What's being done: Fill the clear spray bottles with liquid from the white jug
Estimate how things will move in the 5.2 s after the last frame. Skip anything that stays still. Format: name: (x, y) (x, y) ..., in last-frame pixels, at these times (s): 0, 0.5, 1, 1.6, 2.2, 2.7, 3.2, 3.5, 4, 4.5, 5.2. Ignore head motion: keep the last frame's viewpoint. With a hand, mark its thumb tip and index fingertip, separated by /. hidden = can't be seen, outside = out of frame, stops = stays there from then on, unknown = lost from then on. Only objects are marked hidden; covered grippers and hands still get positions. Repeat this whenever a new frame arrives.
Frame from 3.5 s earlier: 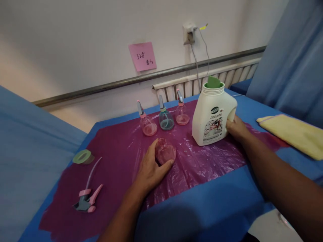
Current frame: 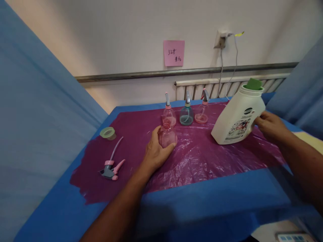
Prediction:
clear pink spray bottle body: (167, 136) (168, 137) (166, 137) (163, 139) (156, 136) (157, 136) stops
white jug with green spout: (239, 116) (229, 117) (220, 119) (214, 124) (208, 127) (206, 128) stops
left hand: (173, 144)/(160, 126) (173, 145)/(162, 127) (170, 144)/(159, 127) (168, 146)/(156, 129) (159, 145)/(151, 124) (157, 146)/(157, 123) (153, 145)/(159, 123) (152, 143)/(160, 122) (150, 144)/(159, 123) stops

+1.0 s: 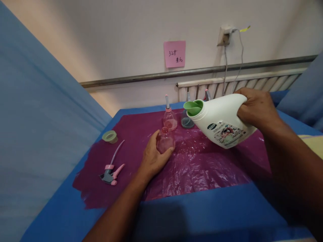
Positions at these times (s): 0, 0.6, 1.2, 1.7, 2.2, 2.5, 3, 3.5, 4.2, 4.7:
clear pink spray bottle body: (166, 141) (164, 143) (155, 141) (156, 141) stops
white jug with green spout: (224, 121) (218, 127) (211, 130) (209, 131) stops
left hand: (171, 148)/(159, 130) (168, 150)/(156, 133) (158, 150)/(150, 128) (156, 152)/(156, 127) (152, 151)/(158, 127) (150, 149)/(159, 127) (148, 150)/(158, 127) stops
right hand: (232, 104)/(230, 103) (228, 111)/(224, 109) (217, 113)/(215, 111) (213, 116)/(211, 114) (212, 117)/(211, 114) (212, 117)/(211, 114) (212, 117)/(210, 114) (210, 118)/(209, 115) (210, 117)/(208, 111) (209, 117)/(207, 111)

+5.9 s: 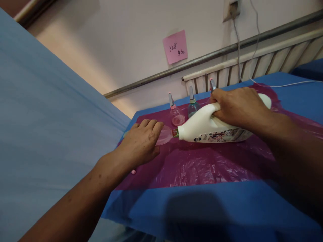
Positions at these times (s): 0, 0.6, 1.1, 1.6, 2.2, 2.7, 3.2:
clear pink spray bottle body: (164, 135) (164, 134) (165, 133) (165, 129) (169, 122) (173, 119) (173, 117)
white jug with green spout: (216, 124) (216, 125) (216, 124) (217, 123) (221, 121) (222, 120) (225, 120)
left hand: (154, 144)/(161, 132) (154, 144)/(162, 132) (154, 142)/(163, 129) (155, 139)/(164, 126) (155, 128)/(166, 117) (159, 121)/(170, 116) (158, 120)/(170, 114)
right hand: (214, 109)/(213, 103) (213, 109)/(212, 103) (213, 109)/(213, 102) (214, 108)/(213, 101) (218, 103)/(218, 97) (219, 101)/(221, 96) (221, 100)/(224, 96)

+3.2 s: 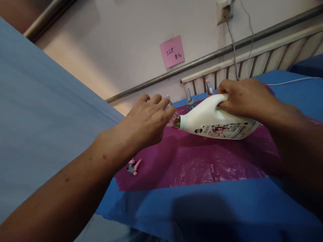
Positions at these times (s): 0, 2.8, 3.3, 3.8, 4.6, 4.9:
pink and grey spray head with tube: (133, 167) (133, 167) (140, 173) (129, 128) (163, 118) (164, 120)
clear pink spray bottle body: (171, 119) (176, 132) (179, 134) (174, 134) (174, 135) (171, 137)
white jug with green spout: (221, 120) (216, 128) stops
left hand: (157, 123)/(168, 116) (177, 140)/(172, 130) (186, 143)/(174, 127) (180, 142)/(170, 129) (179, 146)/(170, 127) (178, 145)/(167, 127)
right hand: (218, 101)/(220, 96) (148, 175)/(147, 179) (139, 170)/(139, 169) (132, 136)/(116, 129) (157, 129)/(160, 117) (158, 130)/(164, 121)

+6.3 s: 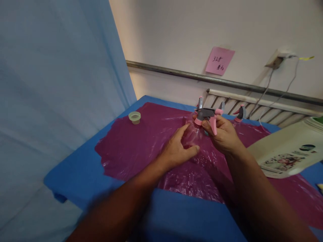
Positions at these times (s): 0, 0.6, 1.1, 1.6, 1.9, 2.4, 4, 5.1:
pink and grey spray head with tube: (206, 115) (203, 116) (205, 118) (204, 121) (203, 120) (199, 117) (195, 119) (199, 118)
clear pink spray bottle body: (192, 136) (192, 137) (191, 137) (192, 138) (192, 139) (190, 137) hidden (192, 143)
right hand: (200, 121)/(198, 119) (194, 125)/(198, 121) (195, 127)/(202, 124) (193, 129)/(201, 124) (192, 129)/(201, 123) (195, 124)/(199, 123) (197, 123)/(199, 123) (194, 128)/(199, 126)

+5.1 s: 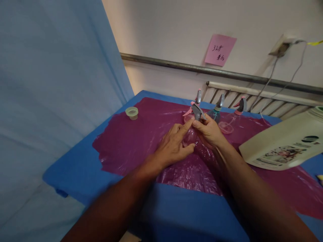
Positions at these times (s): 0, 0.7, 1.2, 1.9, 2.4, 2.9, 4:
clear pink spray bottle body: (190, 137) (188, 136) (188, 135) (187, 135) (186, 134) stops
left hand: (193, 146)/(194, 120) (192, 145)/(191, 117) (191, 145)/(189, 117) (189, 144)/(188, 116) (188, 143)/(186, 116) (189, 143)/(187, 116) (185, 140)/(180, 114)
right hand: (191, 122)/(196, 120) (192, 124)/(193, 116) (186, 125)/(192, 122) (186, 125)/(192, 121) (190, 120)/(195, 117) (188, 122)/(196, 114) (184, 122)/(193, 108)

